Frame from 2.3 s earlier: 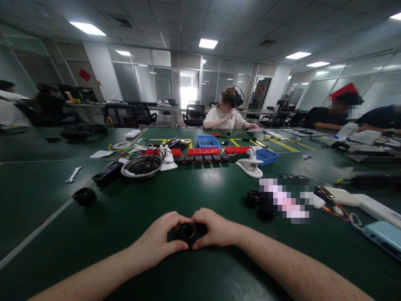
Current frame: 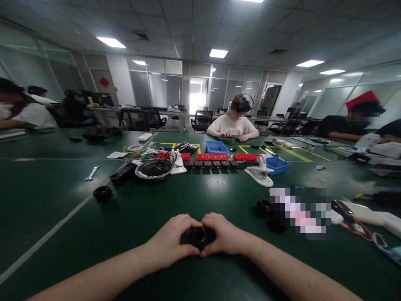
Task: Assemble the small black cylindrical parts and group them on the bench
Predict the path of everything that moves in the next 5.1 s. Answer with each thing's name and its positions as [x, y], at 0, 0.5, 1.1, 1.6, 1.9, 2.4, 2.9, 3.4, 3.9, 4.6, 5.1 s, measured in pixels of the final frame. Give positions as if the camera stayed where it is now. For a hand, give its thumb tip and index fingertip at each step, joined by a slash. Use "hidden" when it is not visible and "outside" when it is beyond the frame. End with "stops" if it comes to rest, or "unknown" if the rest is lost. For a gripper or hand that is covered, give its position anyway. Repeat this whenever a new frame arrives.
left hand: [197, 252]/[202, 231] [197, 249]/[201, 229] [196, 250]/[201, 230] [197, 249]/[198, 230] [196, 253]/[203, 228] [198, 254]/[199, 233] [192, 255]/[206, 234] [197, 248]/[195, 233] [193, 250]/[206, 227] [198, 257]/[203, 224] [196, 243]/[195, 224]
right hand: [200, 259]/[203, 237] [199, 259]/[199, 236] [201, 258]/[197, 236] [192, 260]/[201, 234] [204, 262]/[197, 238] [194, 265]/[202, 240] [204, 261]/[195, 239] [193, 266]/[203, 235] [205, 255]/[196, 237] [200, 261]/[198, 235] [190, 253]/[202, 233]

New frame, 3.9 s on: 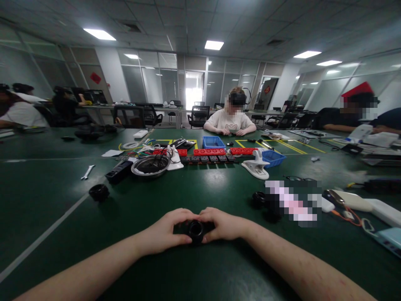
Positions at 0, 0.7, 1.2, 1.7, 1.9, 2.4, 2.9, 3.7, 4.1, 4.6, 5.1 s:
left hand: [190, 241]/[203, 219] [195, 248]/[200, 217] [193, 235]/[192, 217] [190, 241]/[199, 221] [193, 239]/[195, 221] [190, 243]/[199, 219] [194, 249]/[193, 216] [193, 248]/[196, 214] [194, 242]/[201, 223] [194, 245]/[197, 216] [192, 236]/[193, 221]
right hand: [202, 246]/[193, 229] [198, 251]/[195, 228] [188, 245]/[199, 226] [200, 245]/[197, 228] [192, 247]/[201, 229] [201, 246]/[192, 223] [192, 257]/[193, 223] [196, 265]/[194, 227] [194, 253]/[193, 231] [194, 252]/[195, 222] [194, 244]/[201, 230]

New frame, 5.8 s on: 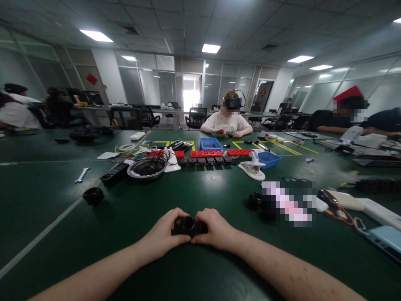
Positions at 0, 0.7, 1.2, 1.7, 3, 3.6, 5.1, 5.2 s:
black cylindrical threaded fitting: [189, 225] [190, 224] [188, 221] [190, 220] [187, 226] [190, 223] [198, 218] [199, 217]
left hand: [188, 235]/[190, 219] [188, 235]/[195, 214] [189, 236]/[191, 207] [190, 232]/[186, 219] [185, 233]/[192, 213] [189, 235]/[186, 219] [129, 235]/[121, 216] [135, 256]/[137, 230]
right hand: [192, 244]/[198, 228] [195, 241]/[198, 228] [191, 242]/[191, 219] [189, 236]/[199, 225] [193, 249]/[192, 228] [187, 246]/[200, 226] [196, 224]/[196, 202] [196, 224]/[196, 204]

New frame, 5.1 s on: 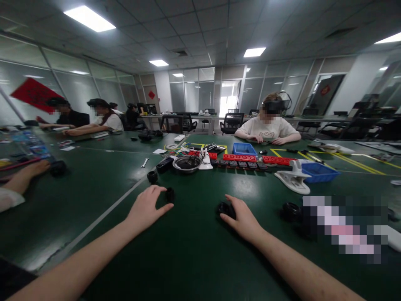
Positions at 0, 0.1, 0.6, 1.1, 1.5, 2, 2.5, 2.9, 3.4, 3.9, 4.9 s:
black cylindrical threaded fitting: [225, 210] [227, 209] [225, 210] [225, 208] [223, 210] [170, 165] [161, 167] [164, 172] [164, 175] stops
black ring nut: [169, 195] [171, 193] [164, 180] stops
left hand: [175, 205]/[170, 191] [178, 219]/[179, 204] [180, 196]/[175, 186] [206, 213]/[202, 195] [226, 219]/[232, 204] [177, 172]/[176, 163] [168, 168]/[165, 163] [167, 175]/[171, 168] [167, 178]/[169, 173] [186, 179]/[188, 163] [274, 225]/[272, 204]
right hand: [223, 214]/[225, 196] [223, 214]/[224, 198] [222, 215]/[223, 199] [229, 206]/[227, 205] [241, 199]/[236, 189] [234, 204]/[233, 192] [231, 203]/[228, 201] [230, 205]/[228, 205] [229, 205]/[227, 207] [239, 195]/[232, 197] [265, 174]/[242, 171]

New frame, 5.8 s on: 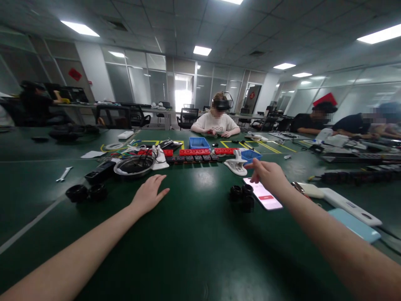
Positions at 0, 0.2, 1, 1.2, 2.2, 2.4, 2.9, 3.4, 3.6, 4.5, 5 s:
black cylindrical threaded fitting: [236, 193] [236, 193] [176, 218] stops
left hand: [168, 187]/[165, 176] [169, 189]/[167, 178] [165, 186]/[165, 177] [165, 193]/[167, 186] [173, 233]/[176, 211] [172, 235]/[178, 213] [176, 228]/[177, 215] [174, 227]/[175, 214] [175, 225]/[175, 214] [175, 224]/[180, 211] [176, 226]/[178, 213]
right hand: [248, 163]/[243, 167] [238, 186]/[238, 162] [171, 231]/[168, 210] [173, 238]/[170, 207] [174, 233]/[169, 215] [179, 233]/[175, 222] [169, 242]/[177, 220] [169, 236]/[181, 220] [169, 239]/[176, 216] [173, 238]/[177, 216] [172, 236]/[182, 219]

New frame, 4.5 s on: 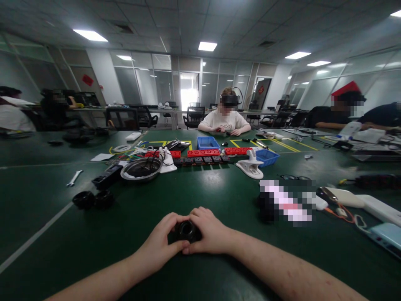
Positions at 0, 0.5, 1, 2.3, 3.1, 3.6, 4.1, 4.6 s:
left hand: [186, 240]/[191, 223] [187, 243]/[188, 227] [182, 250]/[192, 226] [184, 243]/[185, 230] [183, 242]/[187, 226] [184, 241]/[186, 227] [184, 246]/[191, 227] [185, 247]/[186, 225]
right hand: [184, 258]/[187, 228] [182, 254]/[193, 233] [195, 254]/[187, 235] [182, 262]/[191, 230] [181, 258]/[189, 228] [182, 253]/[193, 231] [190, 256]/[189, 235] [182, 267]/[186, 229]

